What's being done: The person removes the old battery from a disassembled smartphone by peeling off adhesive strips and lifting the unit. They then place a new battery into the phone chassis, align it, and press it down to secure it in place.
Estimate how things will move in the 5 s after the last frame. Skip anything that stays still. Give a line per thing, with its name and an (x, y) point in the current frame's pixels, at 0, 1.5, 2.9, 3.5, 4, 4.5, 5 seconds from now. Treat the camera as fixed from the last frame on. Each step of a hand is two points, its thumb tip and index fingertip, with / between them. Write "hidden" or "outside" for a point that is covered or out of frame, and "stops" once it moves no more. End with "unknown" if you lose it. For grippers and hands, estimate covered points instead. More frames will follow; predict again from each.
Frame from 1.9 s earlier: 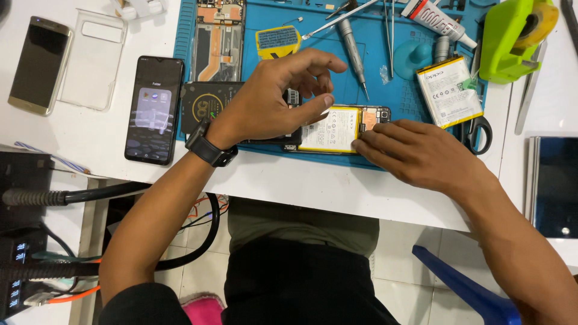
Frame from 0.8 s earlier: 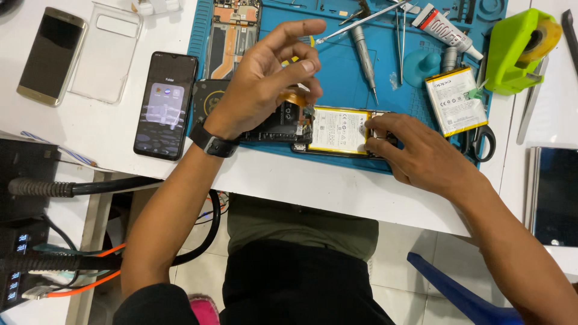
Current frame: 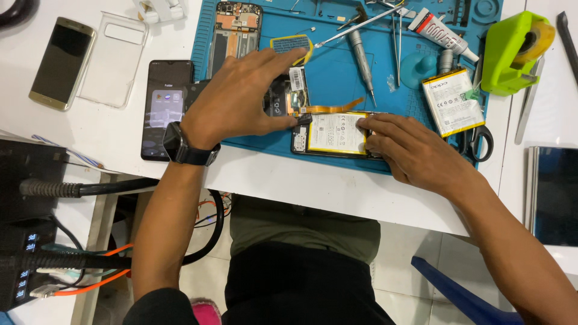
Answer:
white battery with yellow edges: (339, 134) (368, 115) (446, 120) (433, 122) (435, 123) (438, 119) (429, 112)
left hand: (294, 124)/(303, 49) (345, 119)/(352, 119) (351, 133)/(363, 132) (352, 131)/(366, 132) (357, 136)/(356, 139) (348, 132)/(363, 130) (345, 134)/(364, 134)
right hand: (377, 151)/(367, 142) (376, 149)/(387, 105) (467, 99)/(456, 97) (453, 104)/(435, 95) (454, 104)/(437, 94) (460, 101)/(446, 94) (455, 100)/(452, 95)

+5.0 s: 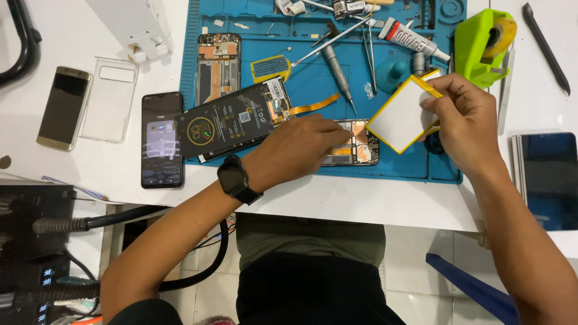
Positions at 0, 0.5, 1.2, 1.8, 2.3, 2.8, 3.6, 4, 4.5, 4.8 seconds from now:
white battery with yellow edges: (405, 115) (391, 91) (284, 27) (279, 35) stops
black screen panel with orange ribbon cable: (235, 119) (235, 119) (235, 119) (238, 122) (233, 129) (239, 140) stops
thin metal pry tool: (331, 41) (331, 41) (331, 41) (331, 41) (331, 41) (331, 41) (336, 37) (463, 121) (428, 149) (429, 150)
left hand: (328, 144)/(346, 142) (366, 89)/(372, 64) (269, 25)/(266, 17) (260, 155)/(251, 87) (246, 165)/(256, 108) (255, 184)/(268, 109) (305, 70)/(308, 62) (348, 119)/(354, 99) (333, 114)/(338, 98) (331, 122)/(337, 105)
right hand: (428, 101)/(425, 97) (412, 107)/(421, 91) (385, 115)/(385, 110) (369, 131)/(364, 107) (376, 126)/(372, 108) (381, 120)/(380, 105) (362, 80)/(360, 67) (447, 118)/(454, 119) (413, 145)/(427, 148) (413, 145)/(425, 149)

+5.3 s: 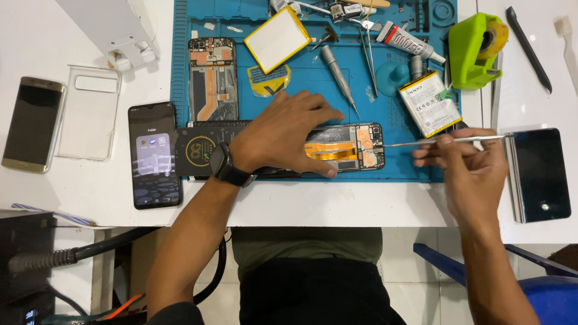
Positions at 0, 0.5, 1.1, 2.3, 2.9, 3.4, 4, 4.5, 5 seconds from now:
white battery with yellow edges: (276, 40) (276, 40) (281, 34) (406, 128) (346, 143) (341, 146) (333, 146) (330, 147) (328, 149)
thin metal pry tool: (443, 141) (328, 61) (286, 71) (283, 75) stops
left hand: (336, 176)/(343, 120) (305, 81)/(310, 72) (269, 64)/(267, 49) (326, 157)/(319, 152) (310, 150)/(310, 144) (308, 148)/(307, 141) stops
right hand: (442, 135)/(455, 133) (328, 55)/(328, 60) (352, 67)/(352, 65) (419, 133)/(437, 119) (361, 142)/(367, 121) (359, 145)/(365, 126) (345, 146)/(359, 123) (339, 150)/(357, 126) (338, 167)/(358, 127)

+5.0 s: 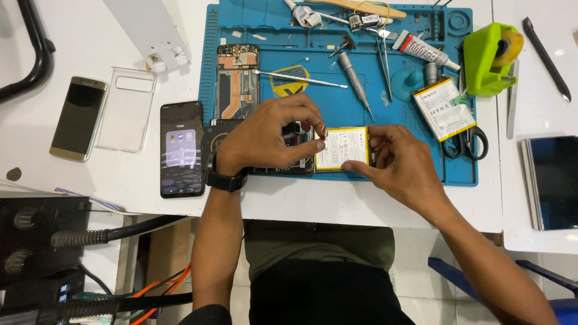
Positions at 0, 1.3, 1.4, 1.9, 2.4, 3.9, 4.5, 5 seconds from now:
left hand: (322, 143)/(322, 136) (355, 158)/(365, 147) (359, 157)/(372, 151) (362, 156)/(369, 157) (358, 160)/(366, 159) (357, 163)/(371, 155) (358, 176)/(360, 169) (363, 175)/(362, 174)
right hand: (350, 166)/(370, 129) (384, 178)/(371, 162) (385, 180)/(370, 161) (379, 188)/(368, 163) (414, 178)/(403, 156) (406, 174)/(387, 167) (401, 172)/(387, 165) (402, 173)/(386, 164)

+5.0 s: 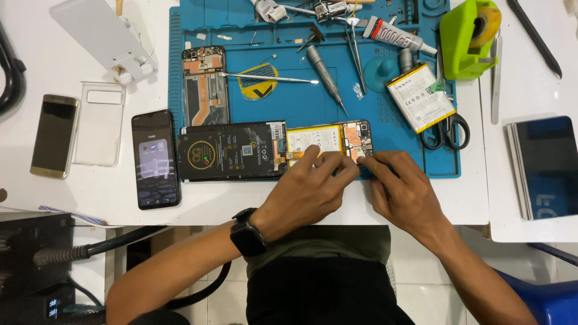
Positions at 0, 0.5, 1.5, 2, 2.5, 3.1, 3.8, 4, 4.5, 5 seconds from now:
thin metal pry tool: (269, 78) (269, 78) (278, 73) (280, 104) (284, 105) (279, 105) (285, 105) stops
left hand: (338, 175)/(338, 174) (335, 177)/(335, 175) (274, 78)/(289, 77) (311, 110)/(318, 112) (324, 120)/(330, 117) (324, 118)/(333, 114) (326, 119)/(331, 117) (325, 117)/(329, 119) (322, 116)/(324, 120) (320, 119)/(321, 122)
right hand: (380, 169)/(362, 161) (376, 171)/(359, 164) (358, 177)/(355, 156) (351, 171)/(349, 120) (348, 171)/(346, 121) stops

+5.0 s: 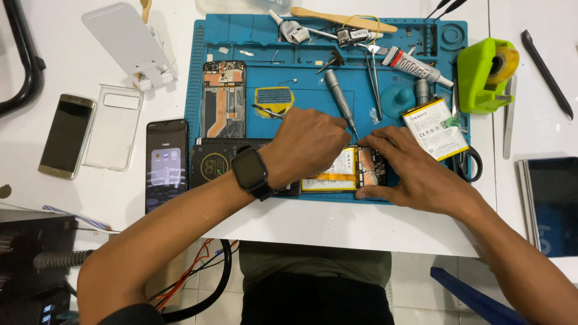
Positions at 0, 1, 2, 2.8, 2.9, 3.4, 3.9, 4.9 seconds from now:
thin metal pry tool: (303, 125) (304, 126) (304, 126) (256, 89) (253, 89) (262, 81) (296, 55) (333, 96)
left hand: (336, 141)/(337, 143) (342, 139)/(332, 146) (341, 139)/(332, 147) (317, 90)/(322, 79) (310, 90)/(312, 81) (299, 76)/(306, 66) (328, 46)/(339, 24) (295, 74)/(298, 51)
right hand: (359, 194)/(359, 144) (359, 194)/(359, 157) (359, 193)/(358, 158) (360, 197)/(360, 154) (358, 196)/(361, 154) (360, 164)/(365, 122) (370, 157)/(363, 132) (374, 129)/(373, 122)

